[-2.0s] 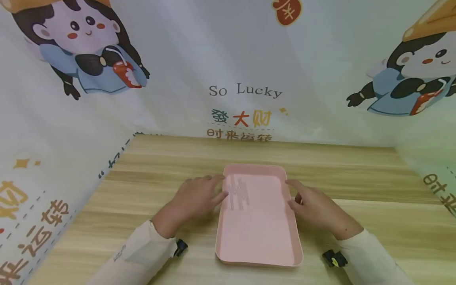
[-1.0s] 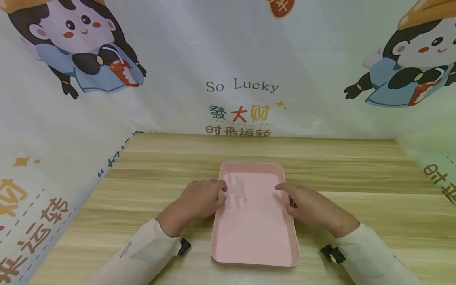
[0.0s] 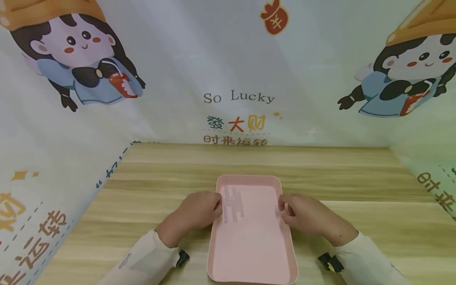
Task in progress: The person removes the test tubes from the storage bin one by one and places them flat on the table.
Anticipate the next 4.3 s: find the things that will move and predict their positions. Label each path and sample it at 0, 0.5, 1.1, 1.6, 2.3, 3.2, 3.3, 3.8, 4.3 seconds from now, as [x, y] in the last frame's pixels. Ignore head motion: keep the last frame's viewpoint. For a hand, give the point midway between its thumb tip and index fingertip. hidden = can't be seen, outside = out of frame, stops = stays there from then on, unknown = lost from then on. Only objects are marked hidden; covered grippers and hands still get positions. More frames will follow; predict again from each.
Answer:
clear test tube: [241, 205] [241, 205] [241, 205] [241, 205] [241, 205] [241, 208] [241, 208] [243, 205] [248, 197]
left hand: [213, 202] [215, 201] [218, 184] [217, 187] stops
right hand: [273, 208] [253, 199] [241, 196] [236, 193] [239, 205] [240, 207] [241, 207] [244, 204] [249, 197]

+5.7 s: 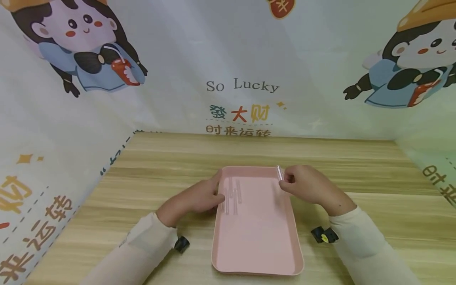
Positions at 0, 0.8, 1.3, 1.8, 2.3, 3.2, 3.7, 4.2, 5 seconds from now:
clear test tube: [280, 176] [295, 174] [297, 178] [298, 186] stops
right hand: [276, 182] [288, 178] [290, 181] [292, 189] [291, 191] [288, 183] [279, 181] [256, 186] [237, 187]

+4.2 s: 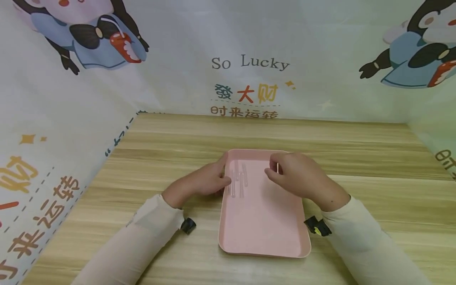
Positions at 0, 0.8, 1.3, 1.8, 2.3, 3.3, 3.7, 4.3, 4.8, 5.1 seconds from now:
right hand: [263, 171] [243, 171] [240, 175] [245, 176] [241, 179] [242, 181] [244, 181] stops

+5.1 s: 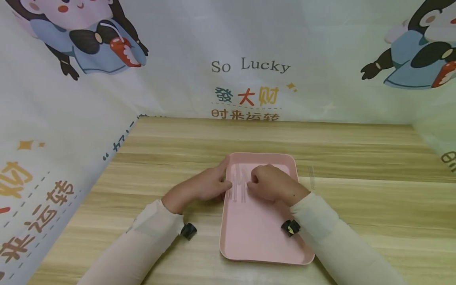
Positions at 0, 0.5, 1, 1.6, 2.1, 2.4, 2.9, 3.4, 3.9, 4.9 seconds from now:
clear test tube: [247, 176] [248, 172] [252, 166] [256, 160] [266, 153] [278, 152] [291, 157] [298, 159] [304, 163] [304, 174]
right hand: [249, 184] [251, 179] [254, 174] [257, 170] [265, 165] [275, 165] [287, 169] [292, 170] [299, 171] [299, 180]

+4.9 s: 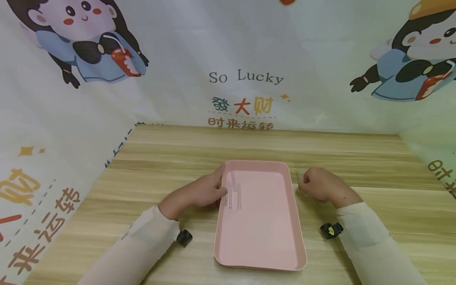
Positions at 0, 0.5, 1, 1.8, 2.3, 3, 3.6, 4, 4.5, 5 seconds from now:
right hand: [294, 185] [295, 185] [294, 186] [294, 186] [290, 178] [277, 177] [271, 179] [253, 176] [239, 181] [235, 187]

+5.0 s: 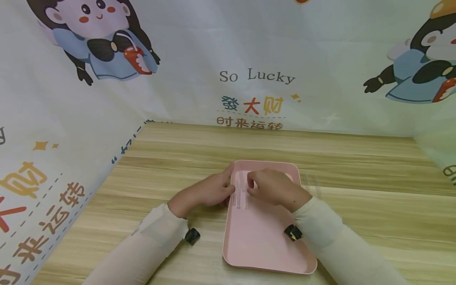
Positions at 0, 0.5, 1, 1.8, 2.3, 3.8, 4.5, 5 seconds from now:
clear test tube: [247, 198] [248, 198] [249, 198] [252, 198] [250, 197] [252, 185] [254, 178] [265, 171]
right hand: [244, 186] [242, 188] [243, 189] [250, 189] [250, 191] [253, 184] [254, 181] [262, 175]

